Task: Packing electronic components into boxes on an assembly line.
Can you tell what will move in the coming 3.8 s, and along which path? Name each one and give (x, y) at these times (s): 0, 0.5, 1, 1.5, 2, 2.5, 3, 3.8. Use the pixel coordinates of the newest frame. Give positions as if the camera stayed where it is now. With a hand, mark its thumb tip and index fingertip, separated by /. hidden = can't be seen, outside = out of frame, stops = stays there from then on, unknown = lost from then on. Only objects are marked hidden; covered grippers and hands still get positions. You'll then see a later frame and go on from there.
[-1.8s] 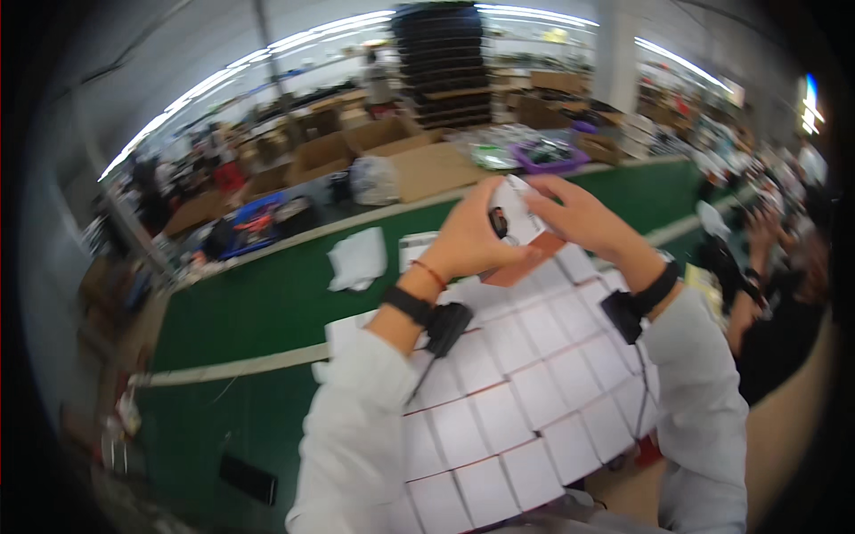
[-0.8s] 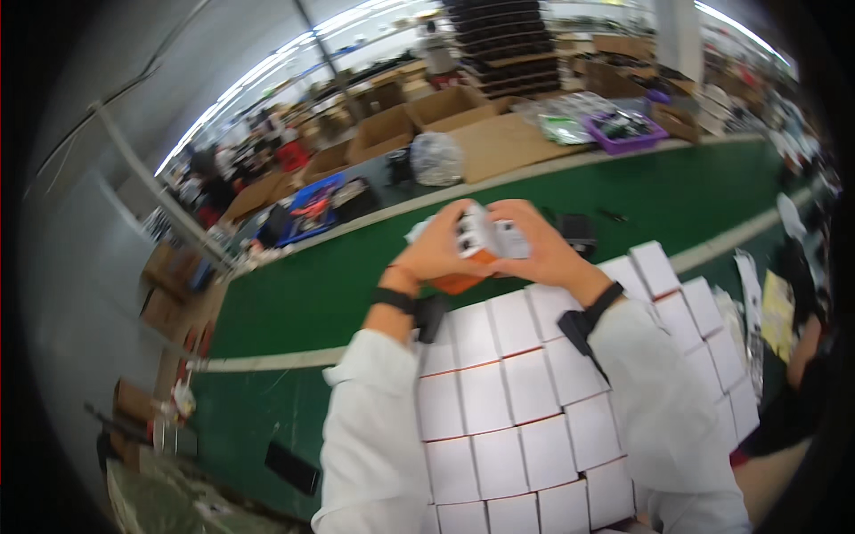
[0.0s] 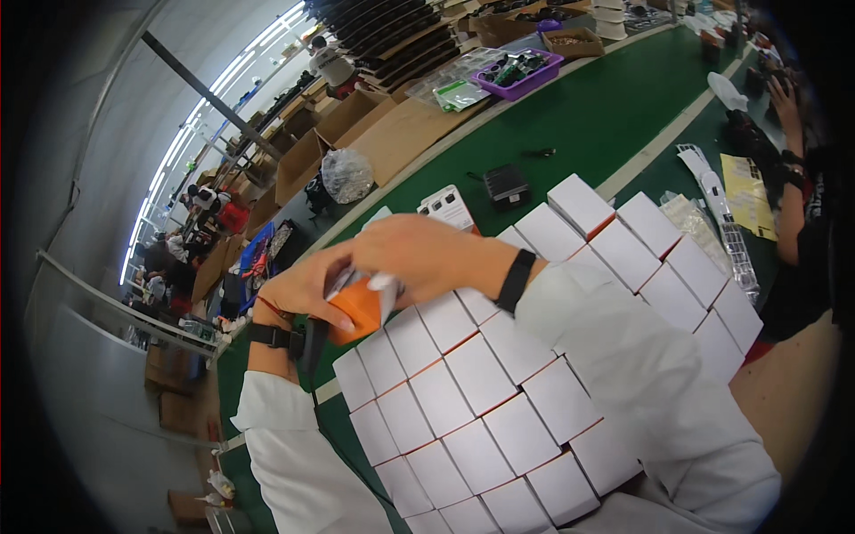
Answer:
white and orange product box: (358, 302) (367, 242) (384, 175) (396, 195) (350, 241) (295, 265) (307, 249) (367, 275)
white foam wrapping bag: hidden hidden hidden (426, 179) (400, 214) (394, 233) (411, 230) (421, 250)
left hand: (349, 333)/(372, 254) (365, 251)/(383, 203) (370, 181)/(404, 125) (397, 213)/(410, 133) (373, 266)/(348, 189) (316, 266)/(322, 240) (313, 259)/(320, 215) (380, 257)/(377, 260)
right hand: (394, 296)/(373, 272) (398, 226)/(386, 232) (417, 162)/(399, 174) (417, 168)/(400, 172) (409, 168)/(405, 169) (392, 233)/(396, 205) (406, 237)/(416, 199) (405, 228)/(414, 189)

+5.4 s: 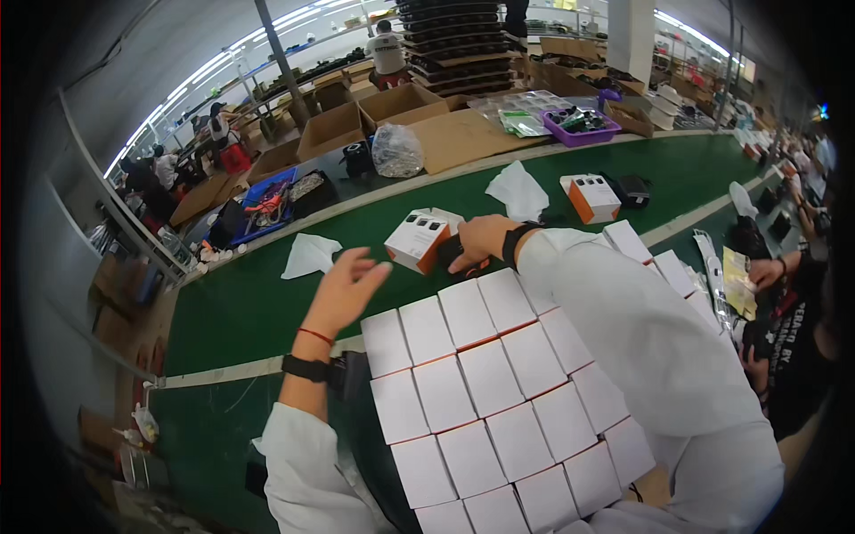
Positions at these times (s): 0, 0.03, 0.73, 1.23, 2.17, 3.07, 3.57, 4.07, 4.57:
white and orange product box: (386, 342) (386, 342) (374, 350) (372, 334) (341, 282) (364, 222) (404, 189) (336, 269) (432, 251)
white foam wrapping bag: hidden hidden hidden hidden hidden (369, 234) (405, 208) (413, 232) (425, 255)
small black speaker: (454, 252) (456, 251) (505, 244) stops
left hand: (385, 286)/(361, 264) (404, 277)/(385, 250) (452, 345)/(413, 290) (363, 347)/(342, 295) (359, 321)/(330, 254) (333, 237)/(371, 191) (366, 224)/(402, 158) (352, 275)/(305, 249) (400, 268)/(404, 255)
right hand: (450, 277)/(467, 243) (455, 277)/(472, 246) (477, 241)/(470, 231) (364, 313)/(342, 275) (353, 285)/(357, 271) (378, 218)/(354, 233) (403, 198)/(385, 191) (407, 236)/(418, 232) (412, 230)/(423, 213)

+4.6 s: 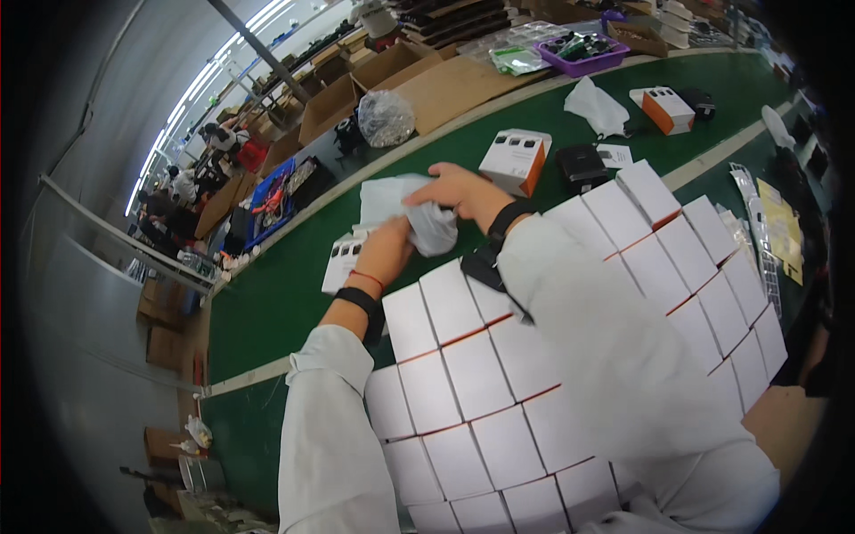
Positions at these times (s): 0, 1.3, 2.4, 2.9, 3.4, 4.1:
white and orange product box: (409, 320) (409, 320) (314, 273) (306, 365) (295, 276) (314, 201)
white foam wrapping bag: (430, 224) (367, 242) stops
small black speaker: hidden (450, 212) (508, 186) stops
left hand: (404, 243)/(405, 228) (360, 301)/(331, 255) (345, 299)/(298, 253) (291, 386)/(300, 319) (322, 274)/(304, 212) (340, 209)/(334, 135)
right hand: (405, 203)/(420, 179) (452, 199)/(462, 179) (318, 284)/(342, 237) (332, 373)/(277, 348) (331, 245)/(319, 257) (368, 165)/(350, 169)

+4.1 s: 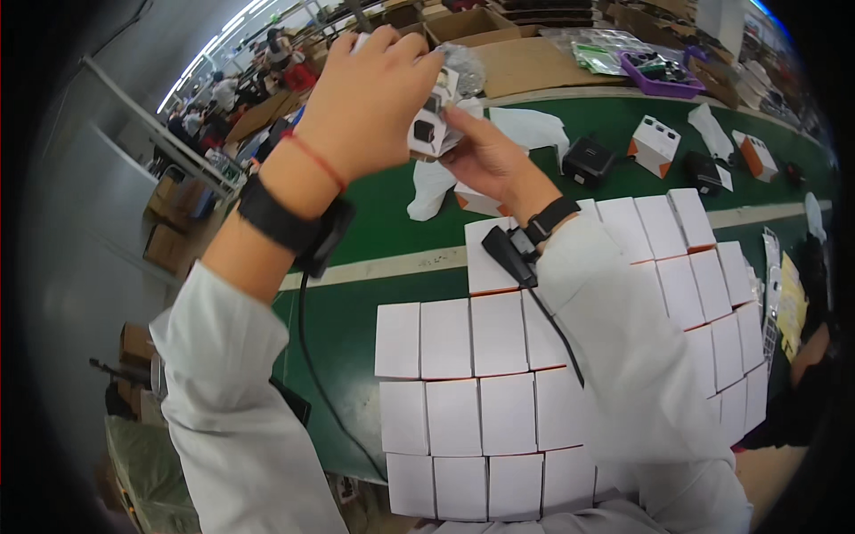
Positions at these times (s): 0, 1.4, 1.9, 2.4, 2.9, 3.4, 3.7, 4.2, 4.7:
white and orange product box: (407, 107) (382, 185) (352, 168) (321, 171) (354, 178) (368, 200) (365, 209) (374, 209) (375, 175)
white foam wrapping bag: (461, 117) (445, 156) (446, 192) (474, 162) (470, 182) (458, 183) (409, 115) (475, 132) (475, 132)
small black speaker: hidden hidden hidden hidden hidden hidden (461, 220) (476, 217) (500, 193)
small white instruction leaflet: hidden hidden hidden hidden hidden hidden hidden (390, 216) (407, 174)
left hand: (415, 130)/(435, 57) (392, 213)/(352, 163) (380, 174)/(391, 163) (344, 168)/(356, 156) (350, 216)/(350, 160) (355, 235)/(359, 173) (355, 243)/(347, 186) (363, 243)/(355, 185) (373, 212)/(353, 144)
right hand: (453, 98)/(430, 98) (389, 170)/(386, 162) (445, 200)/(439, 162) (431, 193)/(436, 184) (444, 159)/(442, 160) (416, 146)/(415, 152) (414, 154)/(415, 136) (447, 222)/(469, 199) (387, 202)/(404, 192)

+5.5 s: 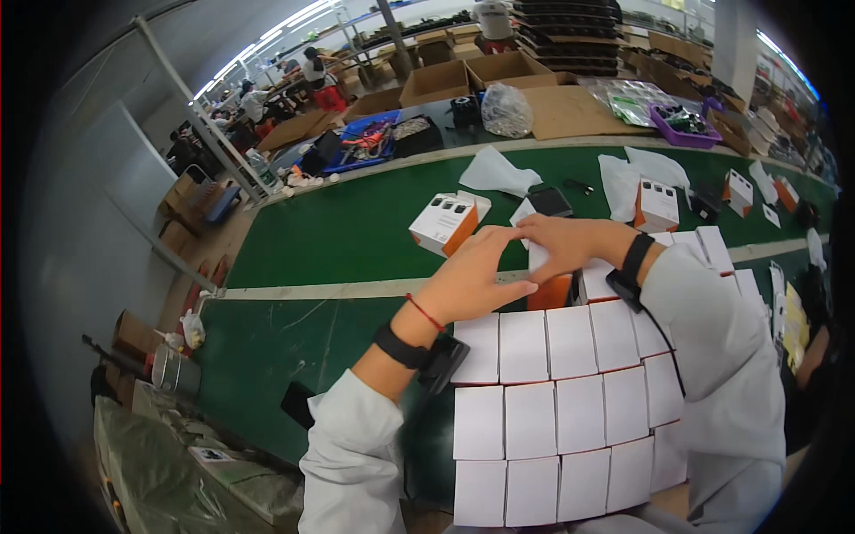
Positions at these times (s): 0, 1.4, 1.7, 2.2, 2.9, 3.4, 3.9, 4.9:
white and orange product box: (548, 274) (454, 321) (430, 342) (438, 224) (540, 128) (469, 141) (398, 172) (391, 166)
white foam wrapping bag: hidden hidden hidden hidden (539, 159) (546, 135) (482, 232) (486, 197)
left hand: (527, 295)/(517, 232) (402, 352)/(432, 269) (366, 397)/(429, 292) (427, 282)/(401, 164) (533, 141)/(574, 107) (471, 173)/(481, 93) (433, 200)/(443, 191) (415, 180)/(428, 172)
right hand: (527, 291)/(518, 241) (468, 345)/(438, 270) (422, 360)/(384, 295) (429, 223)/(440, 238) (582, 127)/(532, 125) (527, 136)/(514, 122) (491, 233)/(491, 221) (485, 162)/(482, 156)

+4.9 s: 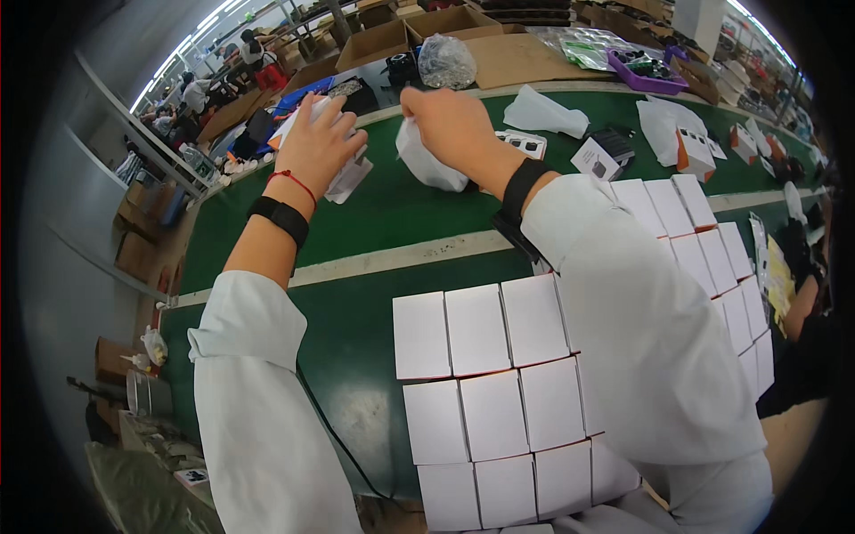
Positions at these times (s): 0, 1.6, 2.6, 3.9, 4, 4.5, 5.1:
white and orange product box: (314, 136) (443, 188) (443, 188) (443, 188) (443, 188) (443, 188) hidden
white and orange product box: hidden (541, 232) (473, 256) (472, 41) (489, 61) (365, 147) (262, 214)
white foam wrapping bag: (430, 155) (499, 138) stops
white foam wrapping bag: hidden hidden hidden (490, 142) (491, 140) (459, 127) (390, 180)
left hand: (341, 147)/(356, 136) (489, 272)/(473, 196) (407, 289)/(438, 230) (493, 85)/(549, 47) (477, 106)/(531, 54) (429, 178)/(392, 73) (336, 198)/(335, 168)
right hand: (418, 116)/(414, 110) (486, 226)/(502, 174) (455, 278)/(440, 206) (519, 90)/(470, 91) (499, 100)/(468, 97) (441, 122)/(438, 113) (382, 186)/(400, 146)

